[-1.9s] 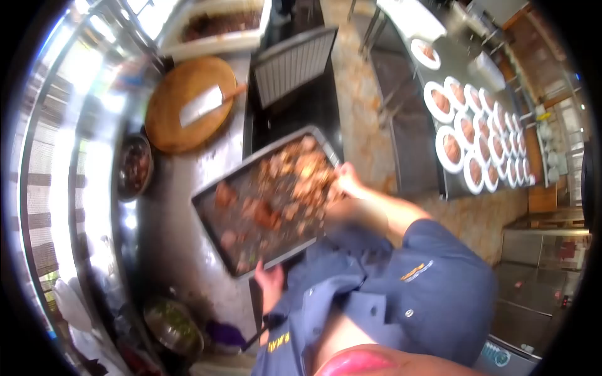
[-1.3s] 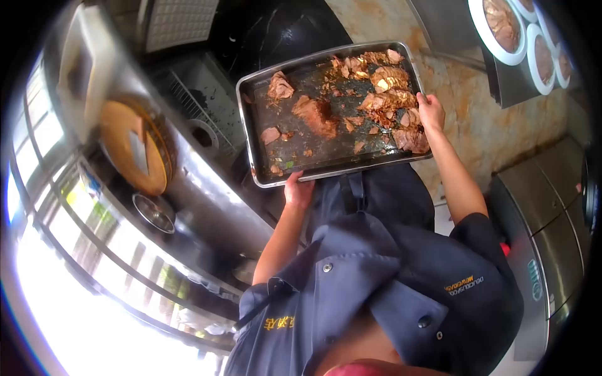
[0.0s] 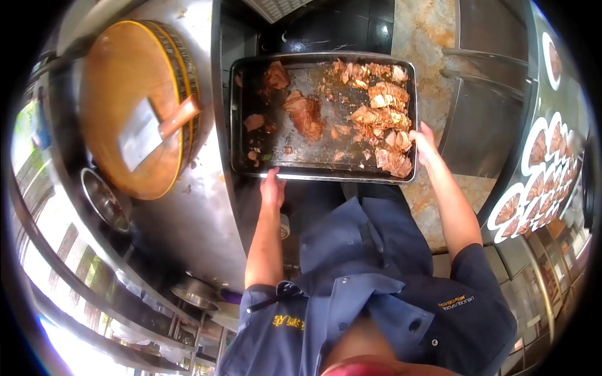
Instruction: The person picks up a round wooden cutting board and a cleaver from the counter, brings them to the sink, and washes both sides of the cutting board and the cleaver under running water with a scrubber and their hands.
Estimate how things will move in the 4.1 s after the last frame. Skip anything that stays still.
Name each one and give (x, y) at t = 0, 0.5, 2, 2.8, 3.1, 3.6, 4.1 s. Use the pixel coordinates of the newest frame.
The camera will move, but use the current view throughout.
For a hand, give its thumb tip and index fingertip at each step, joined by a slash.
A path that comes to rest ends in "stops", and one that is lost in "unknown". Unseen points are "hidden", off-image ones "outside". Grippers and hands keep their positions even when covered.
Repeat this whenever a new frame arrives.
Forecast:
white plate with meat scraps and sauce: hidden hidden (343, 177) (355, 176) (377, 113) (505, 75) (537, 129)
left hand: (276, 166)/(275, 170) (221, 188)/(229, 176) (332, 207)/(327, 194) (326, 212)/(323, 200) (303, 150)/(301, 136) (387, 25)/outside (474, 95)/(491, 73)
right hand: (409, 137)/(407, 124) (413, 143)/(407, 129) (355, 88)/(349, 87) (386, 130)/(360, 143) (395, 113)/(369, 111) (469, 100)/(445, 72) (493, 157)/(482, 136)

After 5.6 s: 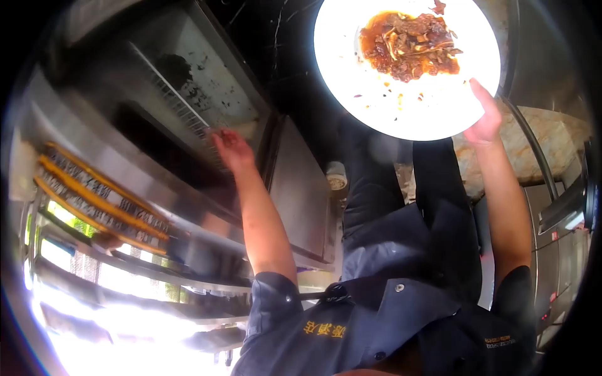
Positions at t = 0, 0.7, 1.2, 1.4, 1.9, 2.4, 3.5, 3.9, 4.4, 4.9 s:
white plate with meat scraps and sauce: (407, 56) (346, 125) (156, 136) (110, 187) (183, 218) (173, 222) stops
steel fridge door: hidden hidden hidden hidden hidden hidden hidden outside (322, 65) (256, 54)
left hand: (214, 135)/(218, 128) (305, 110)/(302, 101) (196, 205)/(193, 160) (181, 203)/(171, 170) (209, 227)/(206, 219) (153, 213)/(147, 202) (167, 150)/(163, 140) (301, 150)/(301, 139) (360, 155)/(359, 148) (363, 145)/(362, 142)
right hand: (472, 82)/(449, 71) (449, 117)/(407, 95) (254, 55)/(230, 31) (89, 172)/(99, 111) (80, 169)/(85, 140) (150, 59)/(170, 49) unknown

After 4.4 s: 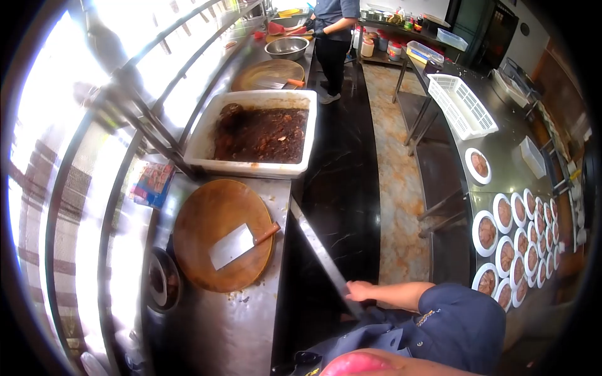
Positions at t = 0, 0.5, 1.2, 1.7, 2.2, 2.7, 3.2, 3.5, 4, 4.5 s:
steel fridge door: (325, 258) (297, 244) (297, 244) hidden hidden hidden hidden hidden hidden hidden
round wooden cutting board: (223, 235) (223, 235) (223, 235) (223, 235) (223, 235) (223, 235) (232, 232) (251, 236) (259, 232) (259, 231)
cleaver with wooden handle: (235, 245) (235, 245) (235, 245) (235, 245) (235, 245) (231, 210) (242, 217) (237, 232) (267, 280) (267, 280)
left hand: (321, 333)/(321, 330) (328, 319)/(326, 318) (306, 287)/(306, 288) (199, 314)/(201, 312) (181, 263)/(175, 261) (183, 229)/(176, 228) (186, 223)/(187, 230) (191, 236)/(197, 238) (195, 235)/(204, 242) (199, 231)/(212, 234)
right hand: (346, 298)/(349, 286) (395, 272)/(395, 269) (398, 213)/(397, 215) (323, 189)/(332, 191) (272, 248)/(259, 245) (259, 209)/(262, 202) (267, 217)/(267, 215) (265, 228)/(257, 224) (295, 199)/(307, 203) (297, 195)/(305, 204)

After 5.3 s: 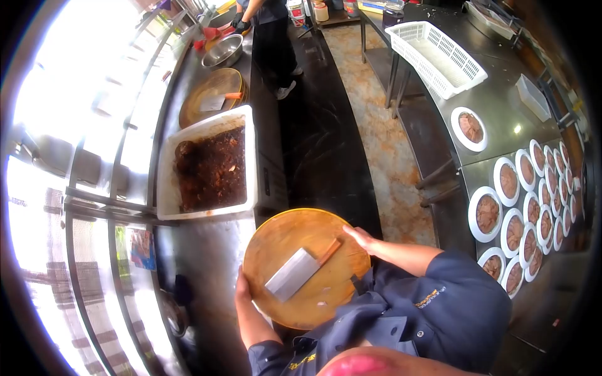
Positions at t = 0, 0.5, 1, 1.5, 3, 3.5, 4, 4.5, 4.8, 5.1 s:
round wooden cutting board: (306, 268) (341, 240) (342, 191) (333, 137) (329, 30) (324, 13) (304, 5) (278, 1) (264, 5) (256, 12)
left hand: (239, 265)/(252, 265) (276, 214)/(285, 221) (282, 151)/(285, 164) (284, 90)/(283, 106) (299, 1)/(298, 11) outside outside outside (234, 3)/(236, 10) (226, 19)/(232, 22)
right hand: (344, 225)/(343, 235) (400, 215)/(388, 221) (399, 170)/(385, 181) (386, 124)/(374, 134) (359, 14)/(354, 23) outside/(341, 4) outside outside outside outside

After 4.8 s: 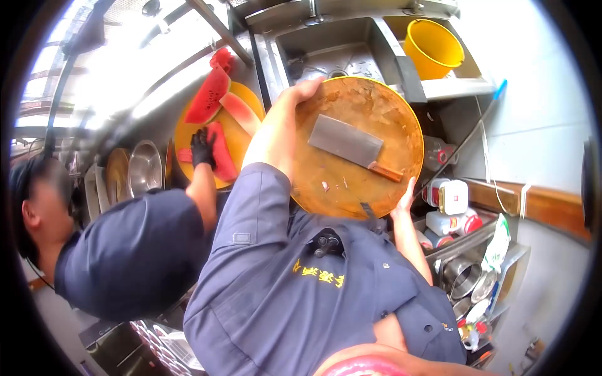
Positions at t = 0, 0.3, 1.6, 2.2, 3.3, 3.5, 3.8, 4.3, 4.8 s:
round wooden cutting board: (354, 148) (341, 132) (357, 132) (375, 125) (395, 103) stops
gray rectangular whetstone: (410, 80) (410, 80) (410, 78) (450, 119) (380, 67) (332, 62) (295, 65) (298, 50) (283, 49)
left hand: (323, 78)/(315, 84) (298, 65)/(305, 77) (300, 64)/(308, 78) (316, 66)/(319, 74) (312, 68)/(316, 70) (300, 56)/(313, 57) (284, 53)/(287, 53) (287, 39)/(291, 41) (270, 40)/(276, 39)
right hand: (415, 178)/(398, 171) (410, 126)/(396, 131) (402, 88)/(419, 75) (443, 110)/(457, 100) (367, 62)/(380, 46) (314, 52)/(331, 41) (293, 43)/(306, 38) (305, 38)/(307, 32) (359, 57)/(357, 52)

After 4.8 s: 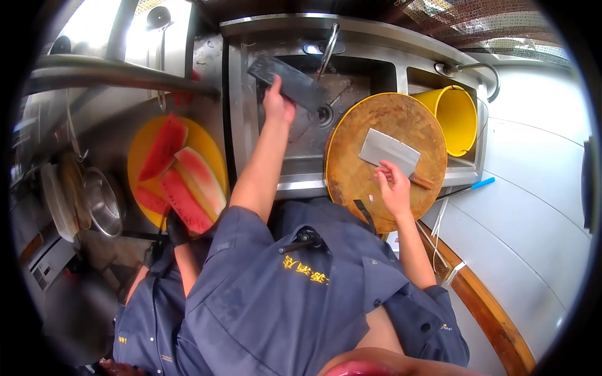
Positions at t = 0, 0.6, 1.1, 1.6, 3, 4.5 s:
round wooden cutting board: (386, 162) (386, 162) (380, 150) (369, 126) (391, 135) (402, 179)
cleaver with wooden handle: (391, 154) (391, 154) (393, 143) (381, 115) (433, 133) (414, 158)
gray rectangular whetstone: (288, 82) (262, 51) (271, 55) stops
curved steel faucet: (329, 47) (329, 47) (349, 55) (344, 56) stops
left hand: (275, 76)/(283, 72) (271, 47)/(279, 53) (343, 66)/(352, 70) (314, 84)/(316, 87) (367, 101)/(367, 89) (427, 179)/(425, 175)
right hand: (379, 174)/(379, 163) (412, 190)/(421, 177) (408, 175)/(416, 160) (394, 151)/(405, 138) (437, 172)/(440, 156) (420, 196)/(421, 187)

